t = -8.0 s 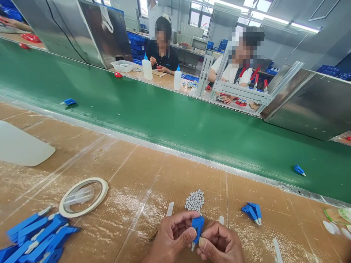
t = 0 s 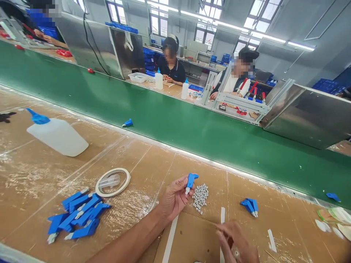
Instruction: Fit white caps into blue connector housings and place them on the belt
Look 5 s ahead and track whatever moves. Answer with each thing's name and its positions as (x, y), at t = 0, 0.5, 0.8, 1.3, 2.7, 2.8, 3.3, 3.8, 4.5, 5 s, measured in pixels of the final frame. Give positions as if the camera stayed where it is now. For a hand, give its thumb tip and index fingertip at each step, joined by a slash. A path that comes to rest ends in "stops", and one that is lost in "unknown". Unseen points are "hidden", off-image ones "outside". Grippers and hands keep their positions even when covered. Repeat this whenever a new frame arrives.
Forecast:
blue connector housing with white tip: (191, 181) (194, 185) (196, 188) (198, 189) (211, 206) (211, 206) (210, 206) (211, 211) (211, 211) (184, 142)
left hand: (190, 180)/(194, 180) (195, 182)/(200, 185) (197, 185)/(201, 188) (198, 187)/(201, 190) (208, 208)/(211, 203) (208, 208)/(211, 203) (209, 210)/(209, 203) (209, 216)/(210, 209) (211, 214)/(211, 210) (186, 142)/(186, 141)
right hand: (216, 224)/(212, 222) (209, 201)/(204, 206) (210, 202)/(204, 205) (209, 204)/(204, 207) unknown

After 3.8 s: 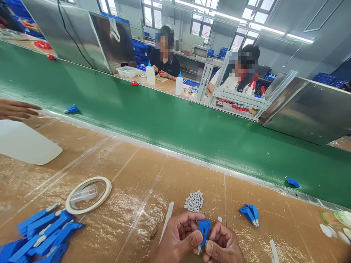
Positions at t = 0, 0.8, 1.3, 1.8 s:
blue connector housing with white tip: (203, 232) (203, 233) (176, 144) (170, 140)
blue connector housing with white tip: (293, 183) (293, 183) (293, 183) (284, 181)
left hand: (201, 235)/(205, 221) (203, 235)/(205, 224) (178, 143)/(178, 141) (185, 186)/(186, 182)
right hand: (205, 244)/(208, 245) (206, 241)/(208, 242) (233, 225)/(229, 228) (276, 179)/(279, 176)

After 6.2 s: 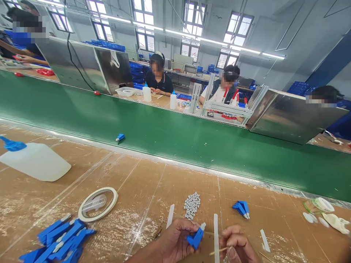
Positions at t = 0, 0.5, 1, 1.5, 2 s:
blue connector housing with white tip: (197, 237) (186, 216) (184, 205) stops
left hand: (197, 228)/(197, 233) (188, 207)/(189, 211) (185, 197)/(184, 201) stops

